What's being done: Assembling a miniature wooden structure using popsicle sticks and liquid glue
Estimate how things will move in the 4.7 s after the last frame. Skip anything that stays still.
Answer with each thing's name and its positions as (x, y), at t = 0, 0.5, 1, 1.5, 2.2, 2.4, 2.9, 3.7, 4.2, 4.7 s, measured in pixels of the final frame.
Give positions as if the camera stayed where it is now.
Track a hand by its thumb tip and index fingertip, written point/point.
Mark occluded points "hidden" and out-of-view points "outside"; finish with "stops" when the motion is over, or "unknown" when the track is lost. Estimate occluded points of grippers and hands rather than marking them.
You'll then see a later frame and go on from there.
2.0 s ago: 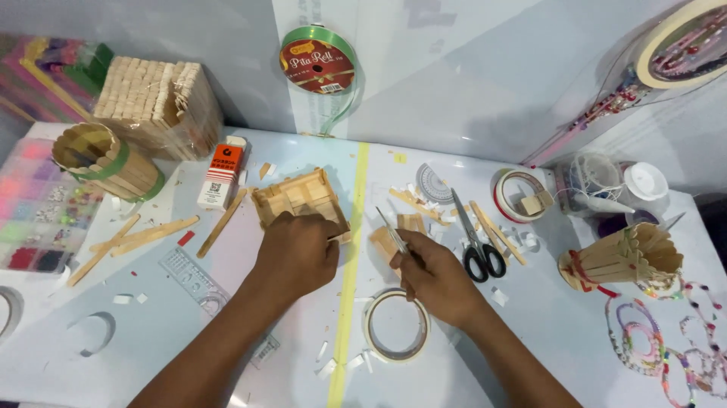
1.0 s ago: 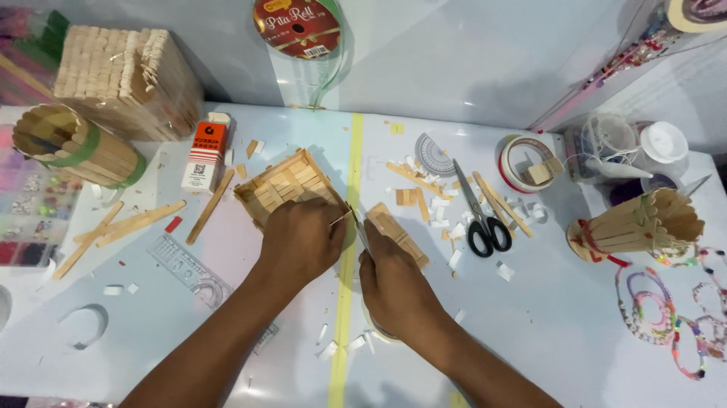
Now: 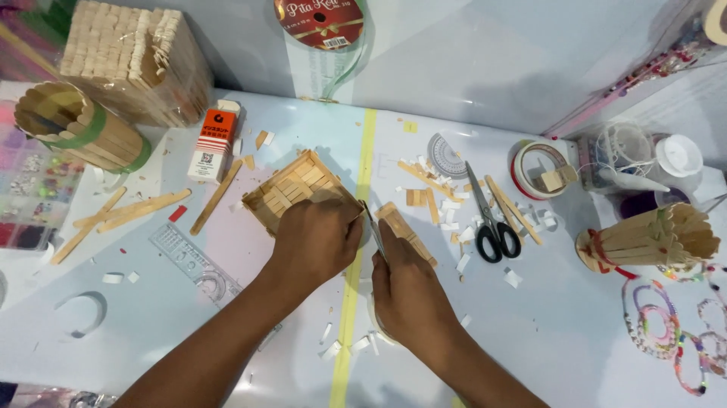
left hand: (352, 219)/(342, 237) (352, 218)/(339, 240) (350, 219)/(343, 241) (359, 222)/(350, 231) (359, 219)/(350, 232) (360, 218)/(350, 231) (360, 218)/(349, 232) (356, 219)/(352, 225) (355, 220)/(353, 220) (355, 219)/(354, 219)
right hand: (378, 262)/(382, 220) (382, 260)/(381, 218) (382, 258)/(379, 217) (386, 253)/(384, 222) (385, 250)/(382, 221) (382, 248)/(380, 220) (385, 251)/(380, 221) (384, 247)/(382, 219) stops

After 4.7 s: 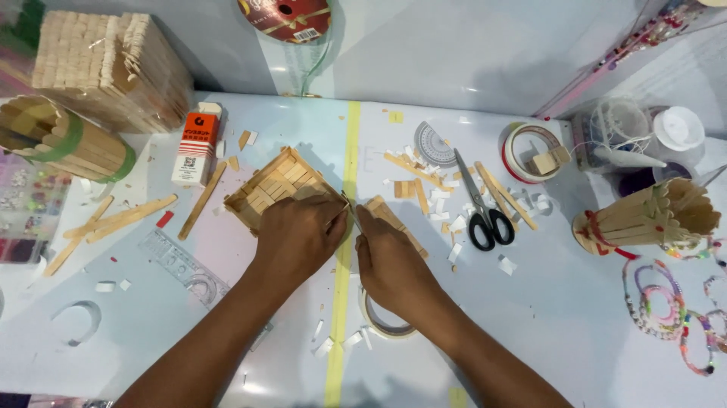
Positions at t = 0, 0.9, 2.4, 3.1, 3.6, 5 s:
popsicle stick box: (283, 194) (281, 193) (295, 185) (282, 181) (278, 182) (271, 152)
craft knife: (357, 221) (362, 211) (418, 202) (403, 201) (383, 205) (374, 242)
left hand: (340, 215)/(339, 214) (335, 219)/(332, 223) (353, 229)/(354, 247) (345, 222)/(352, 233) (337, 216)/(341, 212) (267, 205)/(271, 208)
right hand: (364, 237)/(362, 209) (371, 233)/(369, 201) (420, 225)/(407, 189) (407, 228)/(403, 186) (388, 234)/(385, 195) (386, 262)/(377, 237)

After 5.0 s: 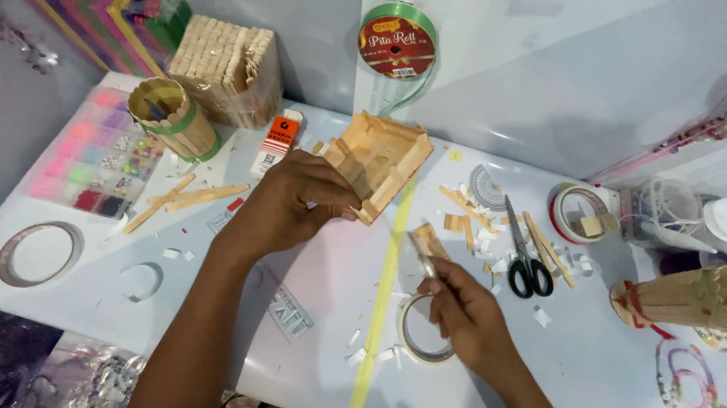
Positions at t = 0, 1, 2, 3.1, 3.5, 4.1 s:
popsicle stick box: (373, 164) (344, 202) (343, 219) stops
craft knife: (426, 264) (436, 263) (410, 276) (407, 267) stops
left hand: (358, 209)/(361, 212) (386, 241)/(377, 253) (386, 259)/(384, 265) stops
right hand: (436, 285)/(428, 261) (440, 287)/(430, 260) (411, 296)/(410, 263) (410, 285)/(405, 251) stops

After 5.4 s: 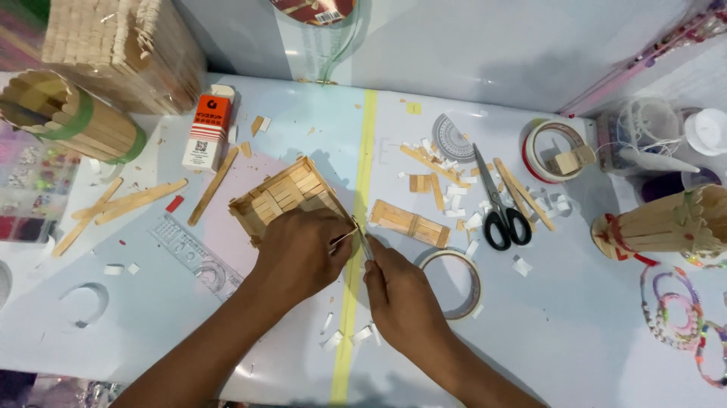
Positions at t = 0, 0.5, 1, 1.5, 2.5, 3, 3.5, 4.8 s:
popsicle stick box: (291, 204) (291, 204) (291, 203) (290, 204) (289, 204) (286, 195) (314, 177) (424, 144)
craft knife: (366, 245) (364, 242) (364, 244) (362, 244) (360, 241) (386, 232) (421, 210) (486, 217)
left hand: (343, 235)/(328, 255) (345, 237)/(338, 250) (341, 236)/(332, 252) (348, 238)/(346, 243) (347, 235)/(333, 250) (343, 228)/(342, 233) (351, 242)/(346, 240) (341, 225)/(337, 240)
right hand: (371, 266)/(366, 235) (368, 264)/(363, 230) (369, 267)/(361, 233) (365, 265)/(362, 229) (363, 271)/(363, 233) (388, 255)/(383, 220) (418, 235)/(408, 208) (442, 218)/(444, 196)

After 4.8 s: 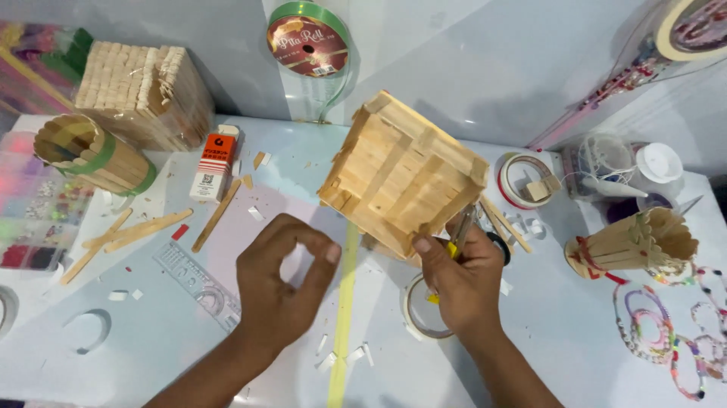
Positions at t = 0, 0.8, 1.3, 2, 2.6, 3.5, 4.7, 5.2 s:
popsicle stick box: (403, 176) (281, 224) (285, 254) (291, 263) (299, 259) (298, 258) (286, 268) (278, 270)
craft knife: (459, 237) (401, 248) (399, 276) (391, 281) (391, 284) (388, 278) (410, 269) (397, 272)
left hand: (332, 244)/(329, 258) (350, 258)/(352, 232) (352, 266)/(357, 244) (355, 283)/(365, 251) (354, 278)/(369, 256) (359, 278)/(369, 255) (345, 261)/(363, 251) (340, 262)/(352, 254)
right hand: (421, 239)/(423, 220) (405, 268)/(386, 216) (405, 291)/(400, 257) (399, 293)/(398, 259) (400, 297)/(397, 264) (397, 295)/(396, 263) (424, 286)/(414, 251) (406, 293)/(398, 260)

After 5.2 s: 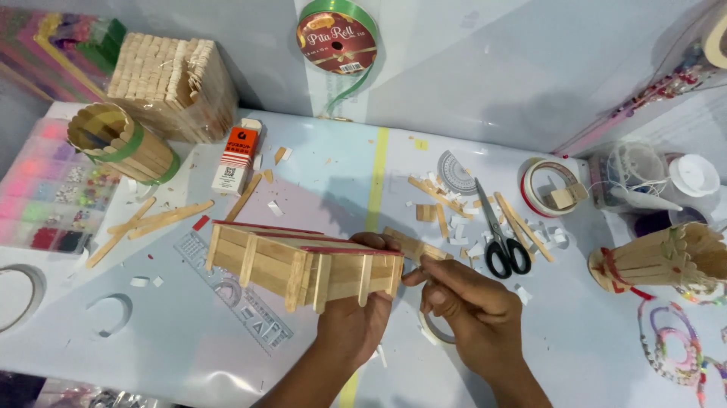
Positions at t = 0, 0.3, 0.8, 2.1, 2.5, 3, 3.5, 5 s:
popsicle stick box: (304, 264) (309, 251) (316, 247) (315, 253) (315, 251) (305, 263) (308, 259) (309, 256)
craft knife: (423, 273) (412, 284) (411, 283) (409, 286) (408, 284) (407, 287) (406, 285) (406, 281)
left hand: (366, 260)/(378, 252) (375, 274)/(382, 244) (383, 277)/(386, 247) (382, 280)/(385, 248) (384, 277)/(387, 247) (377, 270)/(380, 247) (379, 275)/(384, 247) (384, 274)/(386, 244)
right hand: (431, 295)/(425, 261) (420, 303)/(411, 280) (420, 300)/(413, 278) (418, 305)/(412, 284) (418, 299)/(411, 280) (418, 305)/(412, 282) (419, 306)/(412, 281) (426, 295)/(411, 276)

